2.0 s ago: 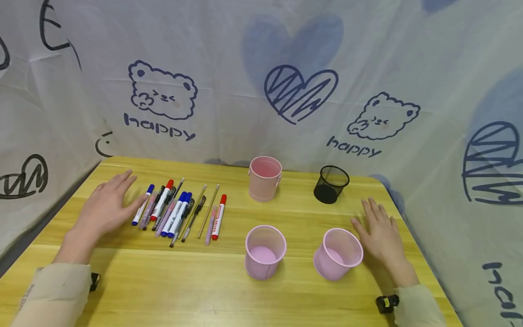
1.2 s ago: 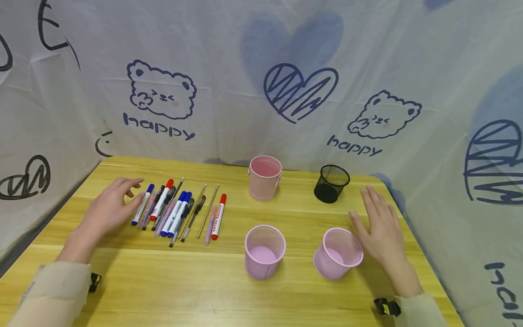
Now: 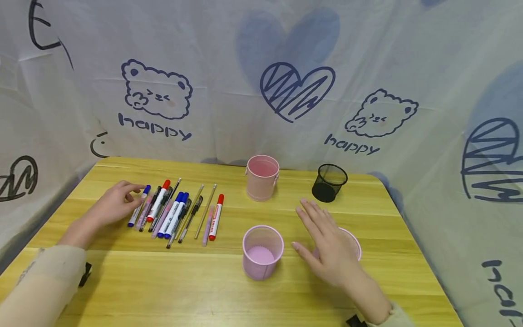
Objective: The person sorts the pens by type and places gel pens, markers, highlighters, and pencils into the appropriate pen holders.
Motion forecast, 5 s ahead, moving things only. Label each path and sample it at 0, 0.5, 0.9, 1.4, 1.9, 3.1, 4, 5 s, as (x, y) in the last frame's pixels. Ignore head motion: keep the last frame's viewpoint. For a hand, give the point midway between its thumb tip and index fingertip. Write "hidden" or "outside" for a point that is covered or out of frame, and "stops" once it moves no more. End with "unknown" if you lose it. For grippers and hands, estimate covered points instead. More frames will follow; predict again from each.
slim blue-capped white marker: (140, 206) (140, 206) (141, 206) (140, 206) (139, 206) (138, 202) (165, 184) (222, 208)
left hand: (150, 192) (152, 194) (154, 196) (152, 196) (151, 196) (149, 191) (170, 178) (223, 197)
right hand: (293, 221) (276, 232) (270, 238) stops

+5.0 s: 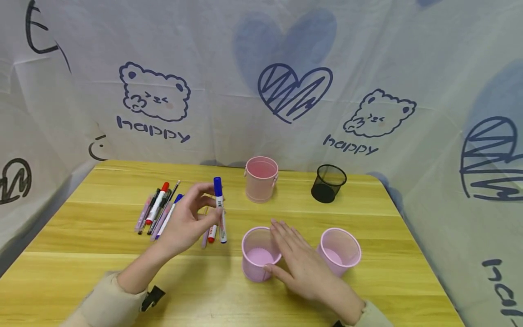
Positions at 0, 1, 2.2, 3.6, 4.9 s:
slim blue-capped white marker: (221, 210) (252, 243) stops
left hand: (221, 198) (251, 231) (250, 229) (195, 191) (171, 184)

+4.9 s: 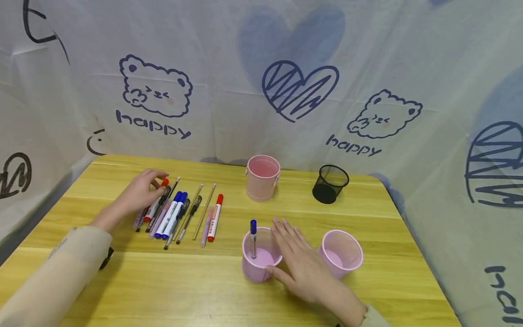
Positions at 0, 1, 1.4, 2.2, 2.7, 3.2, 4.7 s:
red-capped white marker: (156, 202) (157, 202) (157, 202) (157, 196) (161, 189) (171, 187) (236, 219)
left hand: (171, 181) (172, 184) (173, 183) (174, 178) (171, 168) (175, 165) (229, 196)

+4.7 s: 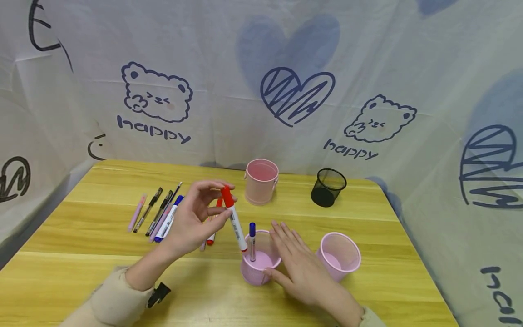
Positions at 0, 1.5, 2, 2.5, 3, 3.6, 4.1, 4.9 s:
red-capped white marker: (235, 220) (249, 246) (252, 246) (257, 246) stops
left hand: (228, 198) (247, 231) (248, 228) (242, 217) (211, 189) (187, 187) (183, 197) (186, 200)

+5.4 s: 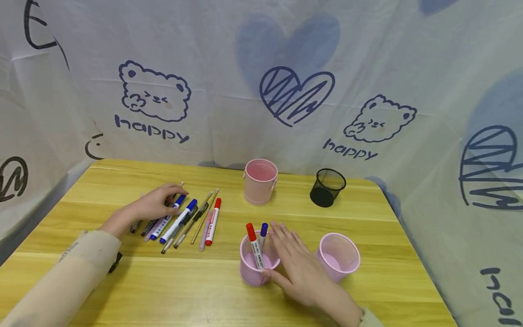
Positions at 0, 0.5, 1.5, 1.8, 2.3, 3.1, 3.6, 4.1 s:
thick blue-capped white marker: (167, 217) (169, 213) (181, 208) (190, 211) (208, 218) (233, 227) (245, 235) (251, 243)
left hand: (188, 201) (188, 196) (193, 187) (198, 188) (210, 194) (227, 204) (239, 213) (246, 223)

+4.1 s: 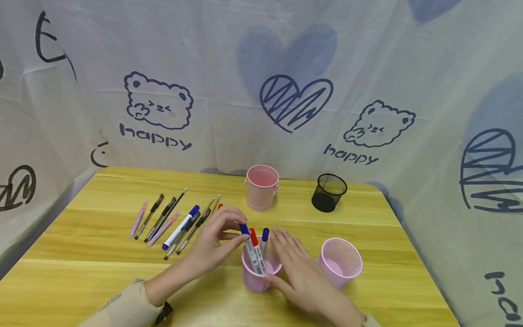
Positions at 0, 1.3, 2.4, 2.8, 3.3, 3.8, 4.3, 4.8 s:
left hand: (246, 228) (245, 230) (200, 202) (195, 207) (196, 210) (198, 209) (197, 208) (199, 204)

